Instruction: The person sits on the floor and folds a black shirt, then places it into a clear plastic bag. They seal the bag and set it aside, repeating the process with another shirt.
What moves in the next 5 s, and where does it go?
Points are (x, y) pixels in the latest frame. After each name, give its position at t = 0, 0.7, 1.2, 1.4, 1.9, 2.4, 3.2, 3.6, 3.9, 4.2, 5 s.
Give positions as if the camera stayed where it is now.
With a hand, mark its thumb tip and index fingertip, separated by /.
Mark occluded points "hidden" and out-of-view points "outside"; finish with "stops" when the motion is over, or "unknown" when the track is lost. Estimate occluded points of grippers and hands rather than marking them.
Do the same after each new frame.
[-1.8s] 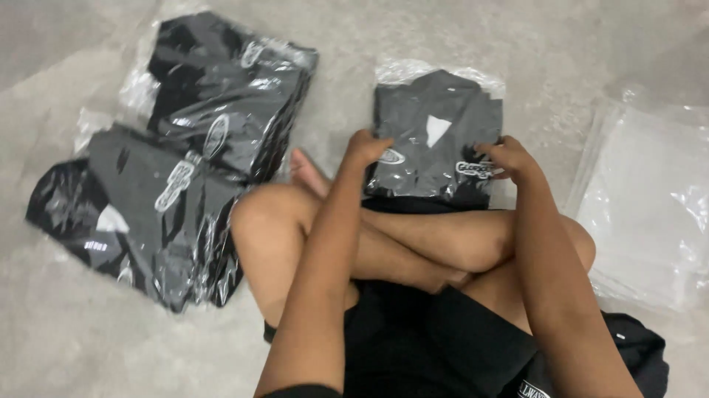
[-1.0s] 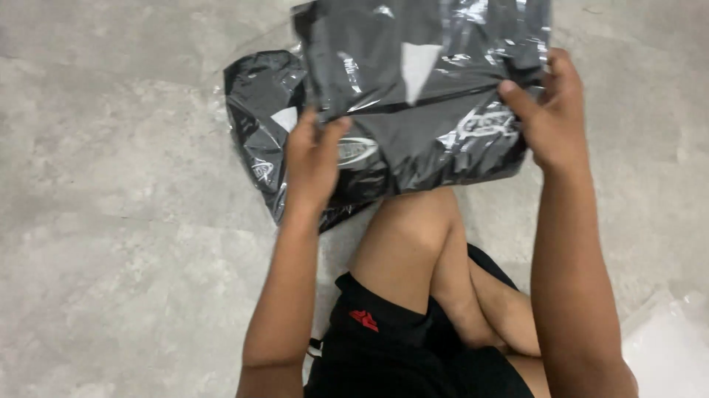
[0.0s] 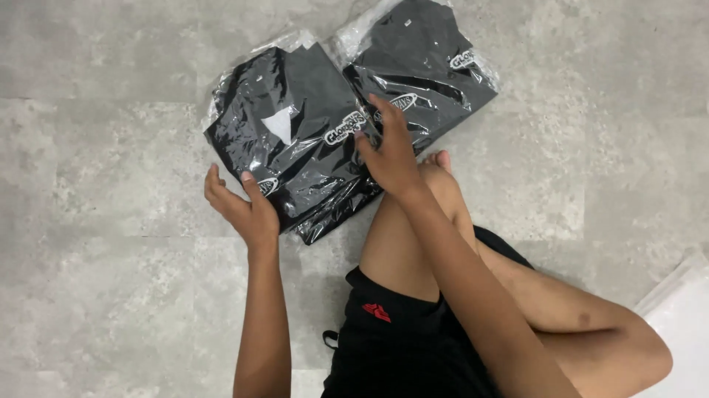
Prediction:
left hand: (245, 175)/(213, 166) outside outside outside outside outside outside outside outside outside outside
right hand: (361, 135)/(374, 92) outside outside outside outside outside outside outside outside outside outside

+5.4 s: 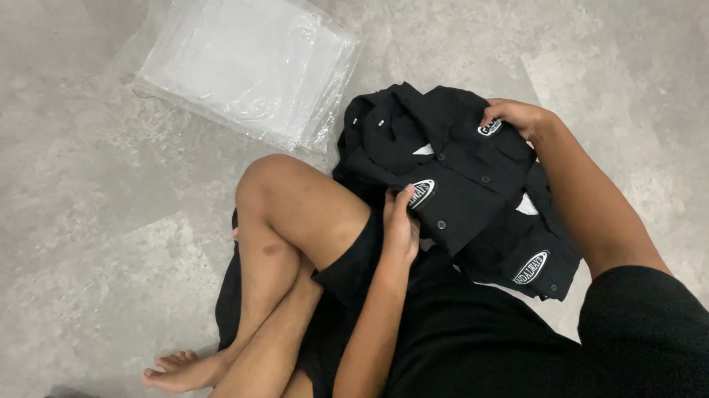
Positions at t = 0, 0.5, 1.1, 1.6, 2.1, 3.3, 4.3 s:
folded black collared shirt: (441, 166) (238, 214) (147, 258) (152, 262) stops
clear plastic bag: (246, 69) (246, 69) (246, 69) (246, 69) (246, 69) (258, 60) (257, 43)
left hand: (413, 185)/(402, 176) (219, 292)/(205, 277) (147, 326)/(143, 334) (158, 330)/(152, 338) (179, 250)/(171, 241) (287, 135)/(271, 125) (295, 90)/(294, 95)
right hand: (480, 126)/(463, 115) (259, 187)/(246, 173) (184, 241)/(195, 217) (187, 242)/(184, 214) (385, 38)/(405, 24) (413, 89)/(444, 64) (420, 95)/(444, 70)

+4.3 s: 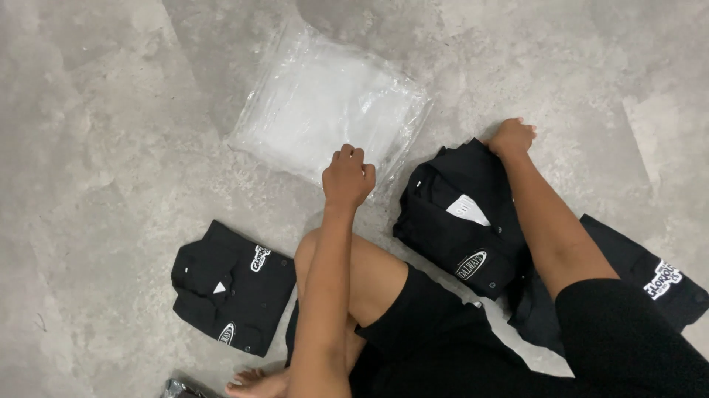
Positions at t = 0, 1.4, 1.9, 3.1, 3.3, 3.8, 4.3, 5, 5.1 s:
clear plastic bag: (330, 116) (226, 273) (212, 284) (209, 282) (205, 291) (205, 309) (208, 305) (218, 296) (217, 299)
left hand: (362, 168)/(361, 168) (199, 388)/(187, 385) (209, 378)/(209, 368) (206, 393)/(200, 389) outside (206, 384)/(187, 382) (208, 373)/(195, 367) (218, 367)/(209, 359) (211, 372)/(200, 366)
right hand: (491, 147)/(522, 120) (241, 299)/(234, 285) (231, 347)/(232, 331) (254, 265)/(254, 259) (252, 304)/(255, 296) (243, 302)/(219, 303) (248, 341)/(253, 322) (265, 343)/(264, 336) (261, 341)/(258, 335)

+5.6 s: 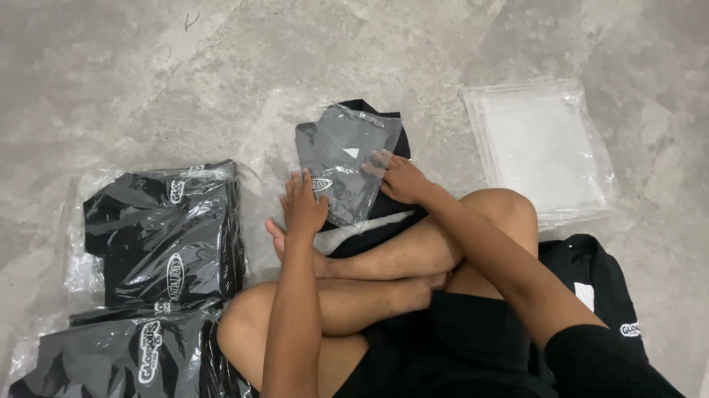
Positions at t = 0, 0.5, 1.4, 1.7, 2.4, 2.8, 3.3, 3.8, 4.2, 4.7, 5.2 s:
folded black collared shirt: (352, 166) (363, 163) (395, 144) (405, 141) (418, 151) (419, 151) (417, 153) (428, 155) (431, 165) (418, 170) (397, 178)
clear plastic bag: (319, 157) (319, 141) (313, 149) (309, 145) (304, 147) (307, 141) (303, 141) (309, 144) (307, 150) stops
left hand: (325, 196)/(305, 172) (319, 195)/(298, 181) (322, 192)/(298, 174) (322, 193)/(302, 174) (332, 192)/(308, 176) (376, 199)/(369, 177) (360, 190)/(350, 173) (381, 196)/(368, 173) (402, 207)/(380, 182) (396, 188)/(390, 191) (363, 175)/(370, 181)
right hand: (378, 183)/(362, 167) (384, 162)/(388, 147) (396, 158)/(418, 143) (400, 174)/(397, 136) (400, 169)/(412, 144) (391, 118)/(393, 89) (393, 123)/(393, 103) (438, 133)/(430, 127) (446, 141)/(448, 137) (410, 150)/(406, 147) (395, 241)/(382, 166)

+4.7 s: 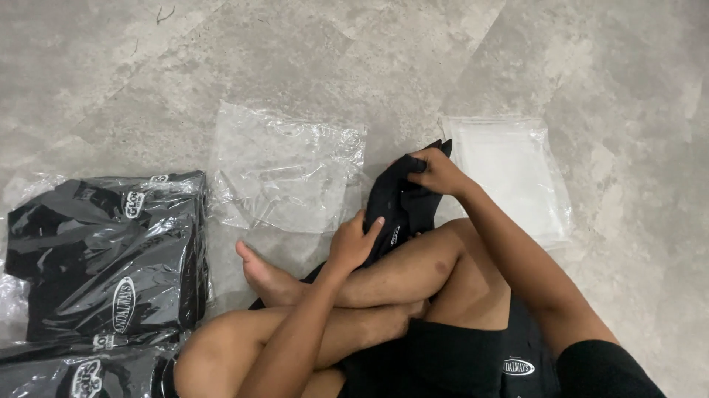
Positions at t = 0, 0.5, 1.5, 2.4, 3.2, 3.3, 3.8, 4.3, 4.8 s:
folded black collared shirt: (404, 199) (382, 206) (426, 193) (409, 196) (384, 195) (382, 197) (376, 184) (357, 198) (350, 184)
clear plastic bag: (288, 169) (288, 169) (294, 185) (312, 195) (316, 179) (316, 191) (322, 178) (304, 179) (317, 144)
left hand: (383, 217)/(374, 218) (348, 201)/(352, 206) (344, 225)/(341, 229) (366, 220)/(367, 216) (384, 230)/(383, 229) (386, 232)/(386, 232) (394, 238)/(395, 236) (334, 214)/(323, 232) (306, 201)/(296, 205)
right hand: (398, 178)/(394, 175) (379, 271)/(368, 193) (420, 197)/(408, 168) (386, 202)/(372, 180) (364, 197)/(353, 176) (366, 200)/(359, 181) (368, 198)/(360, 167) (369, 221)/(371, 179) (379, 195)/(403, 179)

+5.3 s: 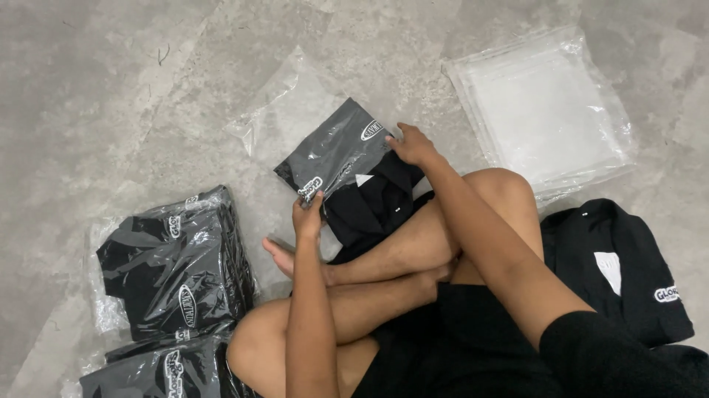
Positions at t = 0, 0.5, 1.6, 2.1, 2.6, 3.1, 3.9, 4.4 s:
folded black collared shirt: (349, 171) (344, 180) (345, 177) (344, 177) (335, 174) (312, 184) (307, 182) (307, 181)
clear plastic bag: (312, 124) (314, 122) (318, 125) (318, 126) (305, 125) (287, 133) (287, 136) (289, 142)
left hand: (324, 189)/(305, 193) (307, 187)/(296, 191) (332, 200)/(297, 184) (316, 184)/(298, 193) (298, 196)/(292, 201) (373, 217)/(342, 169) (343, 191)/(338, 176) (356, 197)/(337, 173)
right hand: (387, 136)/(399, 124) (377, 155)/(388, 152) (340, 177)/(346, 174) (362, 150)/(363, 139) (371, 161)/(380, 156) (355, 198)/(343, 174) (365, 189)/(356, 195) (363, 188)/(349, 194)

